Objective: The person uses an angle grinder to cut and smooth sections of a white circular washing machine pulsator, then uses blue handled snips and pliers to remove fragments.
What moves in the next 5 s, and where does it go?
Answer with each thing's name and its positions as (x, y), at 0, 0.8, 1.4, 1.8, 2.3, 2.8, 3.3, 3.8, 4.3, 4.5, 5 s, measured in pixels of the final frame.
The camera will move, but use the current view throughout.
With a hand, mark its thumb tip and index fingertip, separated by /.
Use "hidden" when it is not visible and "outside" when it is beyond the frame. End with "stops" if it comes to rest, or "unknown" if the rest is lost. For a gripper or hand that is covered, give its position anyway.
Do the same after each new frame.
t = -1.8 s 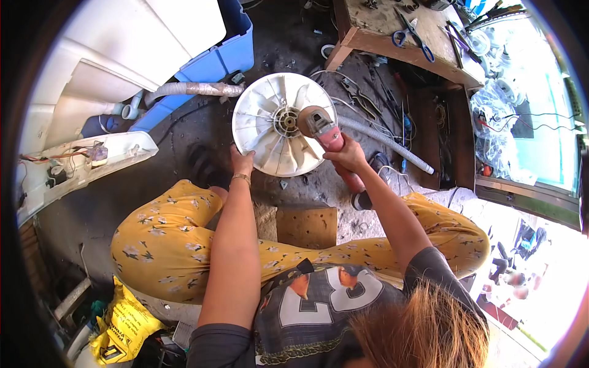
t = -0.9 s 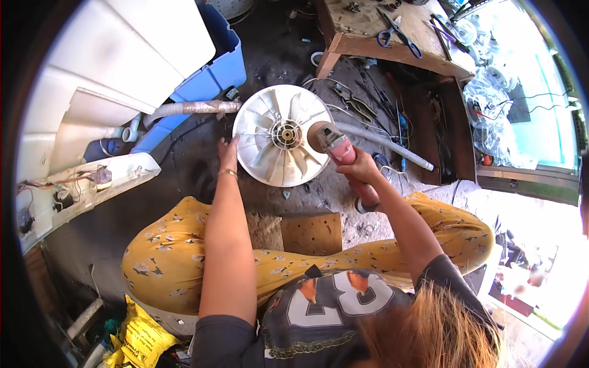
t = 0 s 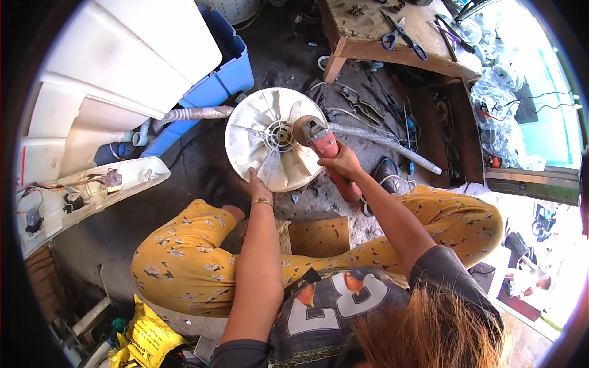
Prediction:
red angle grinder: (327, 146) (328, 142) (326, 134) (320, 134) (314, 133) (312, 132) (320, 118) (322, 118) (324, 122) (329, 127) (326, 138)
left hand: (252, 168)/(242, 172) (251, 168)/(242, 174) (251, 169)/(243, 173) (253, 168)/(245, 172) (251, 169)/(242, 173) (249, 170)/(241, 175) (263, 163)/(257, 168) (261, 164)/(253, 166) (260, 167)/(254, 170) (260, 165)/(252, 171) (258, 163)/(250, 173)
right hand: (319, 163)/(330, 145) (320, 160)/(331, 142) (319, 152)/(331, 134) (315, 152)/(326, 132) (310, 151)/(321, 130) (308, 149)/(320, 129) (316, 135)/(328, 114) (318, 135)/(331, 117) (320, 137)/(330, 118) (323, 141)/(338, 121) (323, 152)/(334, 133)

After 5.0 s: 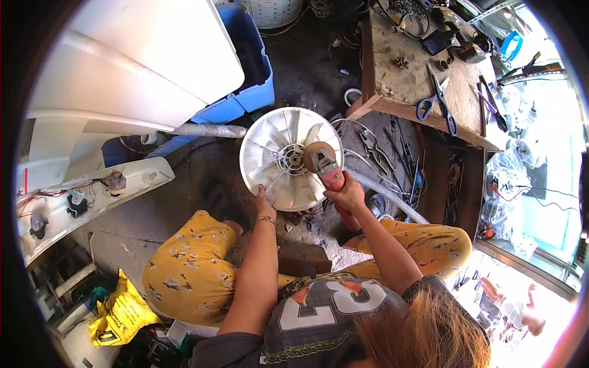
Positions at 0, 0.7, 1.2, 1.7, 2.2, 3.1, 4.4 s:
red angle grinder: (333, 179) (335, 174) (334, 170) (331, 169) (328, 152) (339, 153) (337, 152)
left hand: (262, 183)/(252, 187) (260, 184)/(251, 187) (258, 184)/(247, 186) (261, 185)/(252, 188) (338, 223)/(321, 199) (332, 241)/(327, 216) (322, 229)/(318, 212)
right hand: (326, 195)/(342, 175) (328, 191)/(345, 172) (326, 187)/(343, 168) (324, 186)/(340, 170) (316, 168)/(334, 148) (326, 174)/(335, 152) (328, 171)/(339, 150)

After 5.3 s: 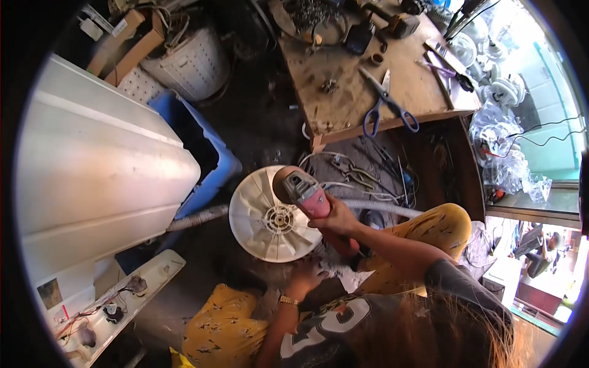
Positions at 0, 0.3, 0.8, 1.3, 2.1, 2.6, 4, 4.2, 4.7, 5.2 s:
red angle grinder: (316, 204) (331, 219) (347, 221) (364, 226) (365, 223) (361, 219) (370, 224) stops
white round washing machine pulsator: (278, 217) (278, 217) (278, 217) (292, 209) (288, 201) stops
left hand: (327, 273)/(320, 256) (322, 278)/(316, 263) (245, 234)/(227, 237) (270, 233)/(282, 224) (356, 281)/(352, 273) (337, 300)/(330, 282) (324, 324)/(324, 292) (276, 275)/(269, 249) unknown
right hand: (310, 225)/(317, 198) (323, 238)/(330, 214) (337, 242)/(348, 215) (352, 245)/(362, 219) (349, 238)/(354, 224) (345, 234)/(354, 217) (354, 236)/(363, 220) (353, 240)/(361, 223) stops

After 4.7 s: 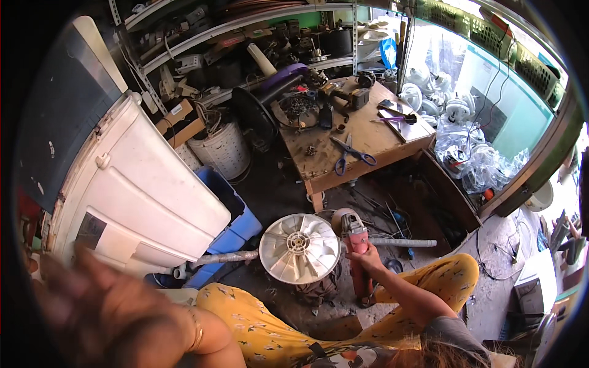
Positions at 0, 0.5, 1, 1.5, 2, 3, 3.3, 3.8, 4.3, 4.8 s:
red angle grinder: (359, 243) (361, 243) (360, 241) (359, 242) (361, 244) (363, 237) (345, 247) (331, 249) (332, 239) (327, 246)
right hand: (348, 256)/(354, 244) (347, 256)/(353, 244) (351, 253)/(357, 243) (351, 255)/(356, 243) (352, 257)/(357, 244) (351, 249)/(358, 242) (337, 257)/(345, 247) (324, 260)/(336, 246) (329, 252)/(338, 238) (327, 258)/(336, 243)

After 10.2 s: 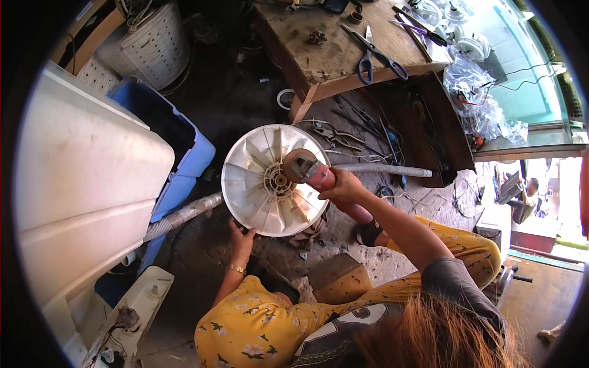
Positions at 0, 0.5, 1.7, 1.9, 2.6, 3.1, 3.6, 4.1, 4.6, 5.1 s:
red angle grinder: (321, 178) (319, 182) (332, 186) (336, 184) (339, 178) (349, 176) (387, 151) (341, 191) (341, 196) (342, 196)
left hand: (254, 231)/(236, 215) (255, 232)/(237, 216) (256, 231)/(238, 216) (255, 233)/(236, 218) (322, 259)/(310, 221) (293, 247)/(294, 219) (373, 250)/(357, 209) (354, 250)/(353, 238) (360, 258)/(360, 239) (356, 254)/(358, 237)
right hand: (320, 199)/(326, 174) (319, 203)/(328, 180) (327, 204)/(337, 180) (330, 203)/(342, 180) (321, 190)/(325, 181) (341, 202)/(341, 174) (376, 190)/(368, 151) (338, 225)/(340, 193) (332, 222)/(337, 195) (334, 220)/(336, 194)

